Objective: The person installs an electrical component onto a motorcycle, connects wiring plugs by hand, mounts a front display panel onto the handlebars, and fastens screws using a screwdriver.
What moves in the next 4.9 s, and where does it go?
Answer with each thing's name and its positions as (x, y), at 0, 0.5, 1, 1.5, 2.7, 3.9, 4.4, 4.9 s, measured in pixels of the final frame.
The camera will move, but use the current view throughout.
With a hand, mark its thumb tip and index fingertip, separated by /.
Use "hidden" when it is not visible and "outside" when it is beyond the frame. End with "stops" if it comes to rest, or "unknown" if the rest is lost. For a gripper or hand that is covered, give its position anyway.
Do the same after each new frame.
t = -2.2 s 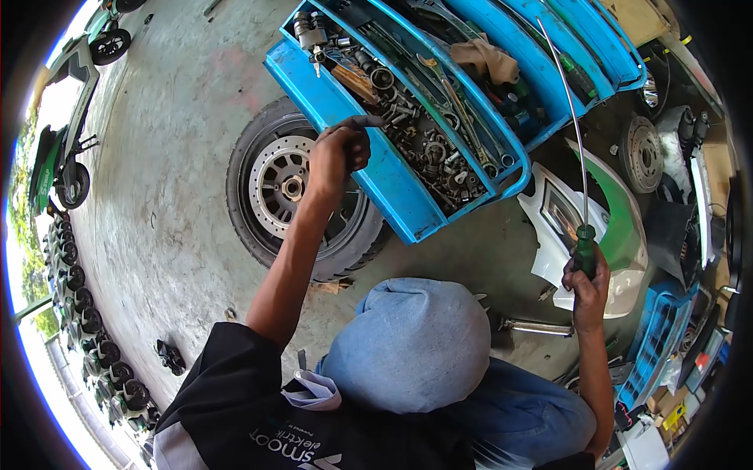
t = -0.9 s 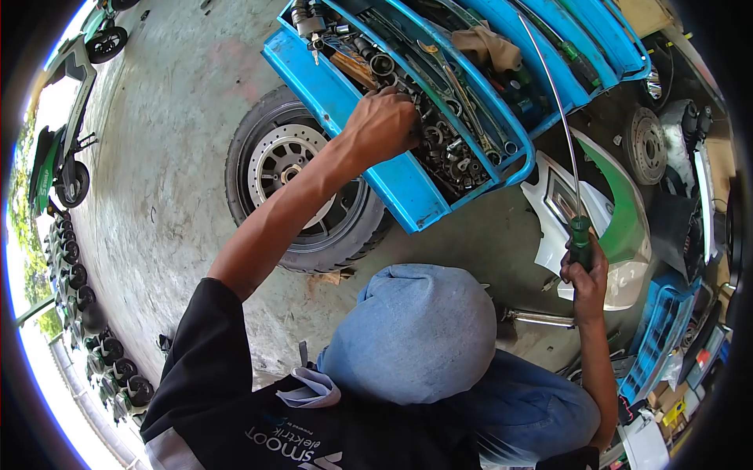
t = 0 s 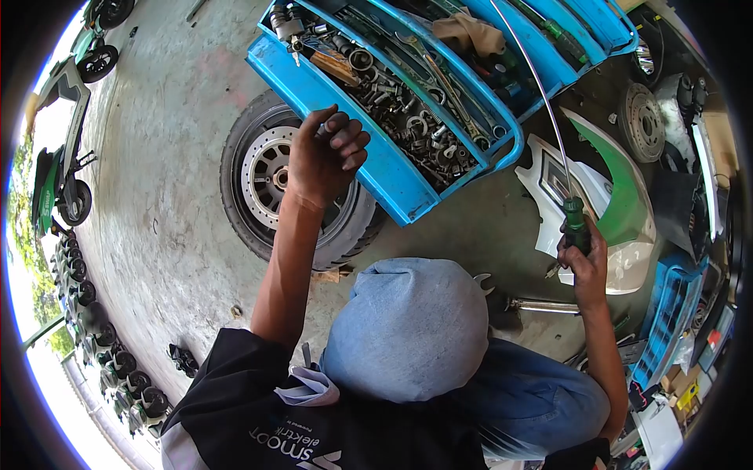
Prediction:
left hand: (328, 107)/(331, 125) (392, 118)/(381, 114) (390, 123)/(392, 118) (403, 112)/(394, 93) (379, 65)/(382, 62) (396, 123)/(402, 117) (410, 116)/(410, 104) (416, 114)/(412, 99)

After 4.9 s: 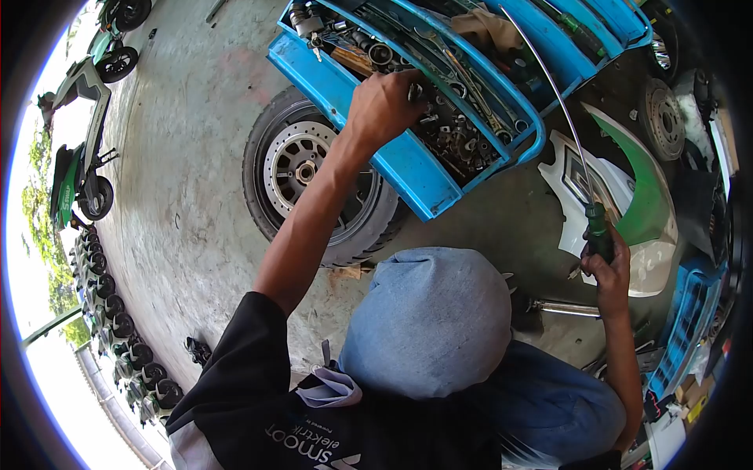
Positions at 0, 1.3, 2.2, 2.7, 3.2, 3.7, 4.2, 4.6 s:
left hand: (437, 107)/(432, 92) (450, 139)/(451, 125) (459, 156)/(444, 145) (461, 156)/(449, 147) (440, 113)/(438, 135) unknown

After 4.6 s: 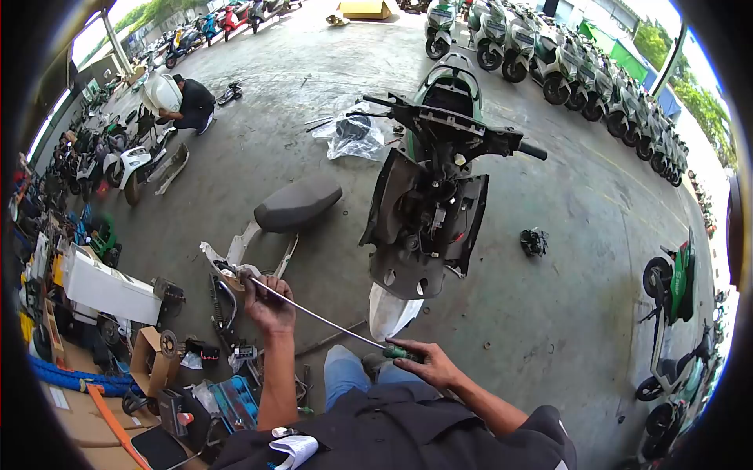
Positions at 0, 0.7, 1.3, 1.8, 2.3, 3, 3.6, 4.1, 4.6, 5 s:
long green-handled screwdriver: (346, 331) (368, 230) (412, 219) (426, 181) stops
left hand: (243, 277)/(247, 272) (362, 142)/(370, 145) (430, 144)/(425, 154) (446, 125)/(439, 128) (447, 123)/(439, 127) (448, 135)/(448, 145) (453, 135)/(449, 143) stops
right hand: (395, 367)/(385, 345) (359, 288)/(382, 277) (382, 274)/(407, 269) (396, 220)/(419, 217) (400, 210)/(425, 207) (394, 224)/(429, 228) (405, 223)/(420, 226) (412, 221)/(407, 226) (404, 215)/(427, 222) (409, 221)/(421, 229)

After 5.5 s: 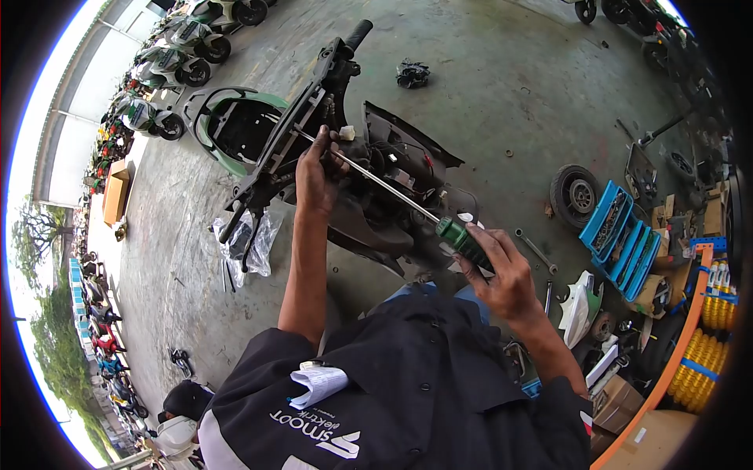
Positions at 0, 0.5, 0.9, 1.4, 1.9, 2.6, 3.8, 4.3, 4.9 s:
long green-handled screwdriver: (397, 193) (394, 193) (392, 198) (391, 198) (392, 196) (420, 213) (438, 244) (422, 241) (393, 227)
left hand: (321, 130)/(333, 136) (325, 134)/(338, 140) (322, 136)/(335, 140) (316, 134)/(331, 138) (313, 133)/(326, 135) (321, 170)/(334, 161) (328, 185)/(341, 171) (322, 185)/(333, 175) (292, 174)/(294, 178)
right hand: (459, 256)/(474, 225) (466, 245)/(460, 240) (458, 257)/(465, 238) (451, 266)/(463, 236) (452, 267)/(465, 232) (491, 261)/(488, 247) (504, 282)/(503, 269) (484, 276)/(486, 260) (438, 260)/(439, 243)

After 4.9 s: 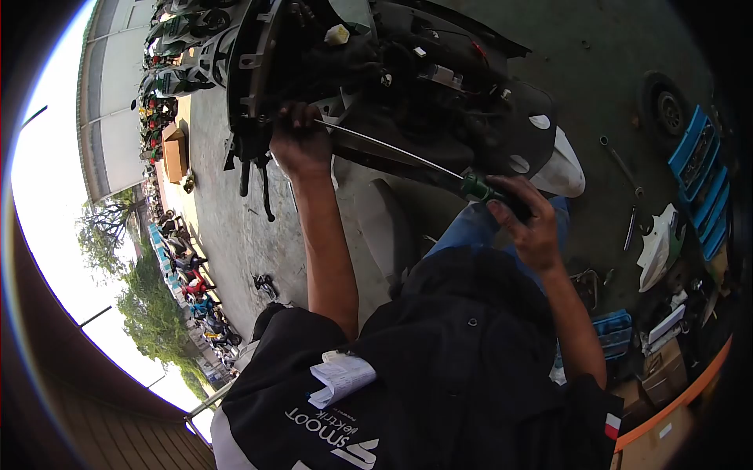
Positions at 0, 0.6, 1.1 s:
long green-handled screwdriver: (419, 159) (406, 127) (394, 127)
left hand: (273, 111)/(277, 115) (284, 94)/(291, 88) (294, 99)/(301, 91)
right hand: (490, 207)/(492, 180) (495, 184)/(498, 161) (481, 178)/(481, 155)

